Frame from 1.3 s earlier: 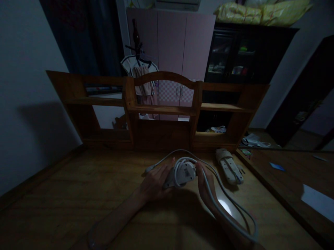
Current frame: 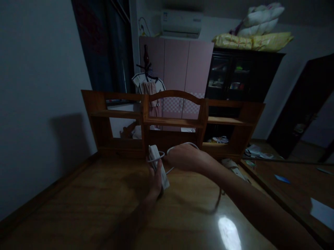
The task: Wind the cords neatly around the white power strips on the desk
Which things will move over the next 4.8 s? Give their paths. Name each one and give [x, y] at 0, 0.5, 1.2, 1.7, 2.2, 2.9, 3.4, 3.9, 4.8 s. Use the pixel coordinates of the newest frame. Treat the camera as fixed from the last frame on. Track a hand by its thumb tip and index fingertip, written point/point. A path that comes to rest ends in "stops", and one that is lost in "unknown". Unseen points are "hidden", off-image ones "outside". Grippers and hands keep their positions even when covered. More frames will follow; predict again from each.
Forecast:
white power strip with cord: [159, 168] [155, 167] [179, 170] [192, 189] [188, 182] [186, 180] [184, 175] [183, 177] [173, 167]
right hand: [171, 161]/[173, 166] [172, 129]/[172, 133] [199, 169]/[198, 157] [207, 171]/[199, 161] [206, 172]/[200, 165] [207, 168]/[205, 169] [212, 165]/[209, 166] [215, 164]/[215, 167] [207, 166]/[213, 158]

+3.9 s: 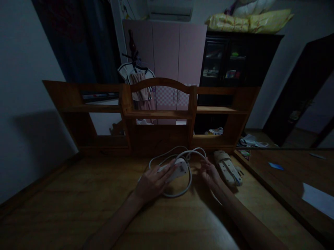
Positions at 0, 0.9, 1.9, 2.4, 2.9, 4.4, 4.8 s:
white power strip with cord: [168, 174] [156, 164] [163, 167] [170, 181] [165, 194] [160, 191] [151, 181]
left hand: [168, 180]/[177, 168] [161, 168]/[158, 152] [166, 172]/[161, 154] [173, 186]/[171, 167] [173, 176]/[174, 180] [164, 165]/[173, 177] [158, 161]/[159, 159]
right hand: [205, 157]/[204, 161] [195, 160]/[202, 151] [191, 164]/[188, 158] [197, 158]/[193, 158] [196, 158]/[193, 160] [181, 171]/[178, 173] [178, 175]/[177, 175]

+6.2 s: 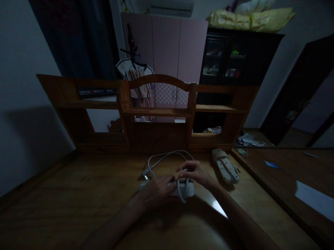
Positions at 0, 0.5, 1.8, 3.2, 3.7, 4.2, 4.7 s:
white power strip with cord: [167, 188] [157, 165] [162, 184] [165, 175] [144, 157] [146, 166] [159, 182]
left hand: [177, 198]/[180, 182] [162, 163]/[156, 157] [174, 191]/[176, 174] [165, 180]/[167, 165] [151, 158]/[141, 149] [157, 165]/[153, 151] [170, 184]/[175, 173]
right hand: [180, 175]/[178, 172] [176, 170]/[174, 171] [179, 192]/[185, 179] [178, 172]/[177, 174] [178, 171]/[175, 168] [173, 182]/[169, 177] [176, 179]/[180, 177]

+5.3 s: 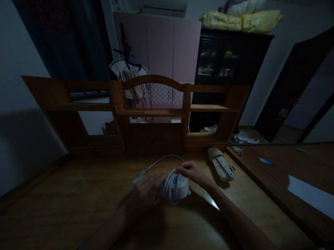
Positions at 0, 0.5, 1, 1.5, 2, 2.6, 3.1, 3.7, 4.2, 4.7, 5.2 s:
white power strip with cord: [166, 188] [146, 162] [134, 164] [156, 179] [158, 191] [160, 185] [154, 178] [151, 172] [148, 169] [165, 186] [168, 188]
left hand: [166, 194]/[168, 176] [152, 165]/[141, 152] [137, 153]/[137, 150] [160, 163]/[159, 164] [173, 177]/[166, 165] [167, 177]/[168, 169] [160, 170]/[160, 165] [158, 165]/[153, 157] [157, 167]/[147, 152] [165, 192]/[176, 179] [167, 192]/[175, 177]
right hand: [177, 169]/[180, 177] [174, 169]/[171, 164] unknown

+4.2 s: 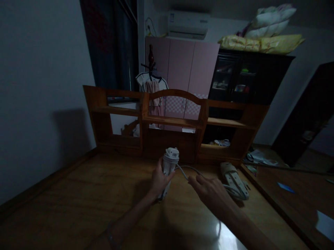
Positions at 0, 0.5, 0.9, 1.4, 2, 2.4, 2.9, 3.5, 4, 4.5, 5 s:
white power strip with cord: [168, 172] [182, 190] [184, 193] [176, 172] [164, 173] [173, 181] [178, 187] [176, 180] [176, 188] [170, 174] [172, 172]
left hand: [175, 171]/[166, 157] [181, 196]/[192, 186] [182, 197]/[191, 184] [182, 180]/[174, 163] [171, 167]/[165, 161] [180, 176]/[176, 171] [187, 183]/[182, 172] [183, 178]/[178, 169] [180, 187]/[182, 177] [178, 170]/[173, 161] [177, 174]/[170, 161]
right hand: [198, 185]/[190, 182] [191, 183]/[191, 180] [193, 184]/[190, 181] unknown

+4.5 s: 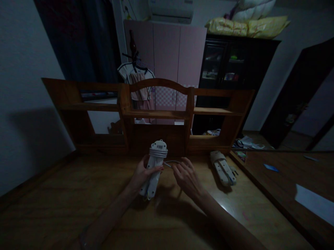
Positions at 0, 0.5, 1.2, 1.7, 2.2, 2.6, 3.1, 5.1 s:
white power strip with cord: [154, 170] [157, 167] [155, 173] [153, 173] [140, 153] [135, 138] [129, 132] [128, 209]
left hand: [162, 165]/[158, 156] [162, 169]/[155, 156] [165, 177]/[158, 161] [163, 174]/[157, 159] [149, 150]/[139, 143] [145, 132]/[142, 131] [142, 129]/[128, 121] [149, 185]/[153, 180]
right hand: [178, 169]/[174, 169] [177, 170]/[176, 174] [170, 177]/[170, 182] [169, 177]/[169, 180] [184, 163]/[180, 154] [147, 212]/[130, 198] [179, 162]/[175, 168] [165, 202]/[166, 200]

